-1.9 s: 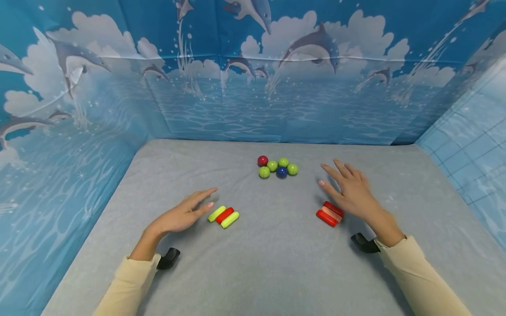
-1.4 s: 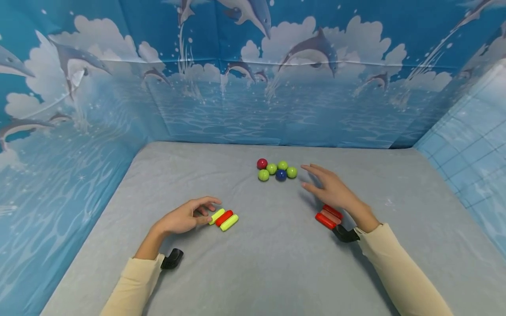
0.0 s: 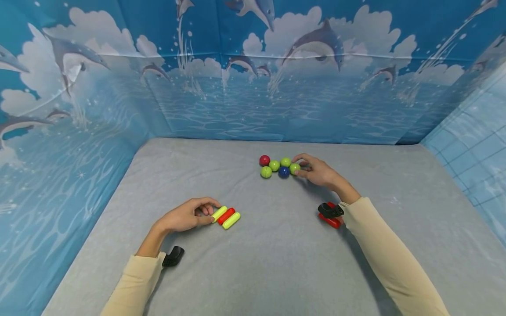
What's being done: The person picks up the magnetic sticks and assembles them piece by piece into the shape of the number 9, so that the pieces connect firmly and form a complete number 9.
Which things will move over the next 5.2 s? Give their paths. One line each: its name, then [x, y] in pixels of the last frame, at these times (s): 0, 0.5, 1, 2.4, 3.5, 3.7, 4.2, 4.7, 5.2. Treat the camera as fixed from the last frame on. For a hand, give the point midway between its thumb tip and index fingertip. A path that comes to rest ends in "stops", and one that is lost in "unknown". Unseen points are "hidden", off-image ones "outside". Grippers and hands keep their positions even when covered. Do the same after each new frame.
green magnetic ball: [295, 169] [295, 168] [295, 169] [297, 200] stops
yellow magnetic stick: [219, 213] [219, 213] [219, 213] [219, 213] [220, 213] [219, 209] [237, 197] [267, 199] [278, 203]
right hand: [301, 167] [300, 168] [300, 169] [301, 200] [302, 205] stops

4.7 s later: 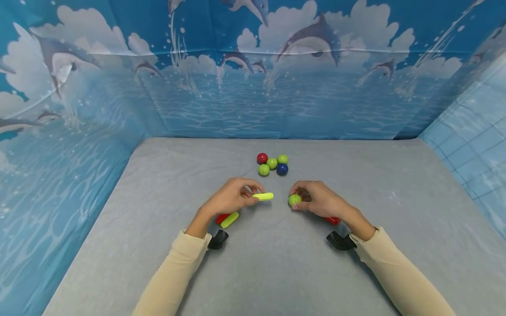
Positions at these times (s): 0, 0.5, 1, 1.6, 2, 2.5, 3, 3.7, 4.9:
yellow magnetic stick: [263, 197] [275, 201] [277, 202] stops
left hand: [269, 198] [283, 201] [284, 202] [284, 201] [284, 202] [284, 203] [277, 184] [271, 170] [272, 176]

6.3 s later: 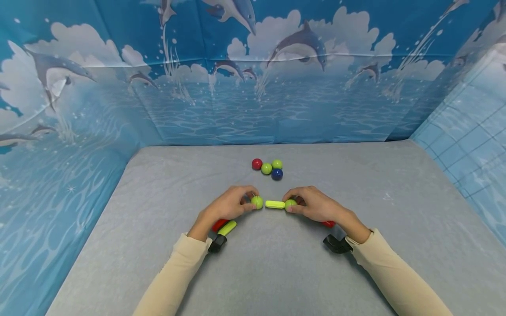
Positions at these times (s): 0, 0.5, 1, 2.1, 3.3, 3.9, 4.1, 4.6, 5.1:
red magnetic stick: [220, 224] [220, 224] [220, 224] [221, 218] [224, 205] [241, 216] [245, 216] [255, 221] [252, 216]
left hand: [266, 202] [268, 204] [267, 205] [233, 219] [237, 209] [255, 209] [259, 207] [265, 208] [265, 208]

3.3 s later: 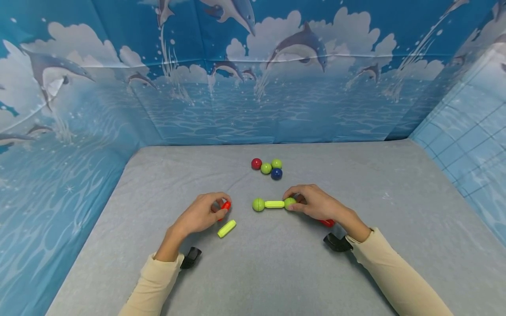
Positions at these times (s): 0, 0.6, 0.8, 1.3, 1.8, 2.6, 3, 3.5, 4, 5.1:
green magnetic ball: [290, 204] [288, 210] [288, 210] [287, 210] [281, 201] stops
red magnetic stick: [225, 208] [243, 217] [246, 217] [256, 222] [255, 220] [257, 220] [257, 220] [257, 221] [257, 220] [260, 214]
blue magnetic ball: [276, 174] [276, 174] [276, 174] [276, 174] [276, 174] [276, 174] [276, 174] [278, 178] [281, 181] [278, 204]
left hand: [238, 210] [255, 210] [259, 208] [265, 209] [265, 209] [265, 209] [266, 209] [266, 209] [266, 209] [267, 202]
right hand: [293, 204] [292, 206] [292, 206] [291, 205] [291, 204] [286, 176] [285, 173] [286, 177] [286, 181] [283, 204]

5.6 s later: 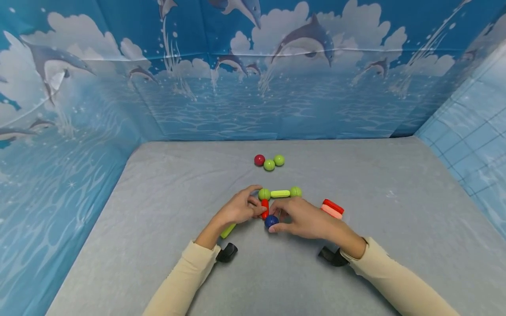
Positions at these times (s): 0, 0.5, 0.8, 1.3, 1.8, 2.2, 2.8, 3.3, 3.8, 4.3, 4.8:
red magnetic stick: [334, 206] [334, 206] [334, 206] [334, 206] [334, 206] [334, 206] [333, 206] [333, 202] [325, 195] [310, 203] [294, 217]
left hand: [270, 199] [272, 198] [272, 198] [277, 203] [278, 214] stops
right hand: [277, 225] [275, 228] [275, 227] [293, 220] [325, 203] [336, 203] [338, 204] [337, 202] [329, 198] [315, 206] [301, 218]

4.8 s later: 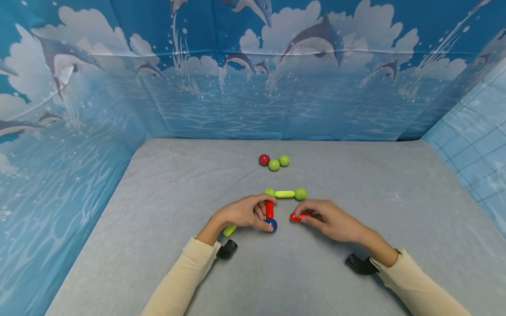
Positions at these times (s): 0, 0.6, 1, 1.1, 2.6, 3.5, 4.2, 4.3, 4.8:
red magnetic stick: [300, 218] [291, 226] stops
left hand: [283, 216] [283, 216] [283, 216] [283, 216] [283, 231] stops
right hand: [305, 219] [298, 226] [296, 224] [296, 225] [302, 201] [294, 158] stops

